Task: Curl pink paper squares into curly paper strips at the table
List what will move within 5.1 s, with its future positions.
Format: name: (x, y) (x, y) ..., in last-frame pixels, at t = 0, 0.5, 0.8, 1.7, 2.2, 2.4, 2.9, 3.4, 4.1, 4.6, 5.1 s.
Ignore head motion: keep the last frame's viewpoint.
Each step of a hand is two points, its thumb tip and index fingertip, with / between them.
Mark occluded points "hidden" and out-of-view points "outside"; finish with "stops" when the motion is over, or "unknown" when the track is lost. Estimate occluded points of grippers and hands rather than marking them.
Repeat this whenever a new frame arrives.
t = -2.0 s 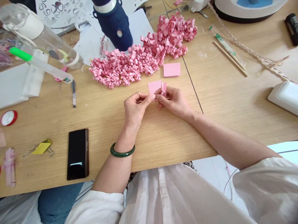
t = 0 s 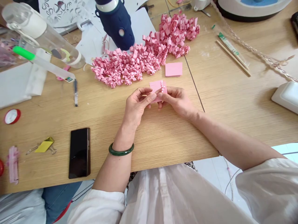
left hand: (157, 94)/(151, 92) (157, 95)/(153, 91) (157, 94)/(150, 90) (155, 93)/(151, 96) (156, 92)/(150, 94) (158, 94)/(151, 96) (154, 91)/(150, 96) (147, 86)/(149, 90) (155, 92)/(154, 99) (153, 93)/(151, 97) (153, 94)/(153, 99)
right hand: (154, 92)/(157, 100) (154, 96)/(154, 101) (156, 98)/(154, 96) (157, 90)/(158, 91) (159, 83)/(157, 95) (157, 85)/(157, 95) (155, 87)/(158, 95) (159, 83)/(160, 92) (158, 84)/(159, 93) (157, 84)/(160, 94) (156, 94)/(163, 99)

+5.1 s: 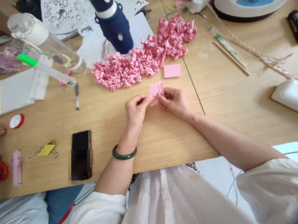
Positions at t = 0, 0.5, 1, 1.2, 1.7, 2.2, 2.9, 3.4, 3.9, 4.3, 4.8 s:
left hand: (152, 96)/(152, 101) (154, 95)/(151, 100) (155, 95)/(150, 100) (155, 96)/(149, 101) (155, 95)/(148, 101) (154, 95)/(148, 99) (153, 91)/(150, 99) (156, 93)/(156, 94) (155, 94)/(155, 96) (153, 92)/(153, 96) (152, 94)/(151, 96)
right hand: (155, 95)/(162, 101) (155, 94)/(161, 101) (158, 90)/(160, 98) (159, 90)/(160, 98) (156, 91)/(160, 99) (155, 92)/(158, 99) (151, 93)/(160, 99) (155, 92)/(160, 97) (153, 93)/(160, 99) (157, 89)/(158, 96) (158, 92)/(158, 98)

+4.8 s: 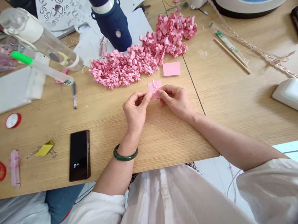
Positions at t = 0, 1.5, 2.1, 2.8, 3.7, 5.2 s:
pink paper piece with curled edge: (155, 91) (156, 90) (156, 91) (153, 91) (153, 90) (152, 98)
right hand: (157, 91)/(157, 97) (152, 91)/(158, 96) (152, 91)/(156, 97) (150, 93)/(156, 97) (152, 91)/(156, 98) (150, 94)/(156, 104)

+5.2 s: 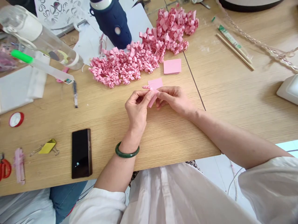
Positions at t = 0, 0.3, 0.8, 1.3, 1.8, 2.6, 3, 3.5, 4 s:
pink paper piece with curled edge: (152, 96) (152, 97) (153, 98) (155, 89) (154, 90) (152, 90) (151, 89) (151, 89) (152, 95)
right hand: (150, 92)/(156, 102) (151, 88)/(155, 97) (151, 89)/(155, 95) (153, 85)/(161, 92) (153, 88)/(160, 93) (152, 92)/(155, 94) (155, 93)/(155, 93) (155, 93)/(155, 94) (151, 95)/(155, 97)

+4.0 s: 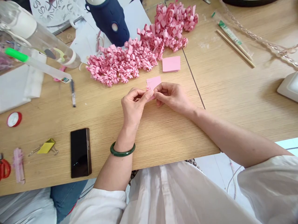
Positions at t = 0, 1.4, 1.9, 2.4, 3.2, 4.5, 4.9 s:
pink paper piece with curled edge: (150, 93) (156, 86) (159, 83) (163, 82) (162, 83) (166, 83) (167, 84)
left hand: (154, 90)/(149, 96) (152, 88)/(152, 91) (153, 88)/(152, 89) (157, 91)/(158, 92) stops
right hand: (149, 93)/(154, 95) (151, 84)/(157, 90) (151, 86)/(159, 90) (154, 85)/(159, 90) (154, 89)/(157, 91) stops

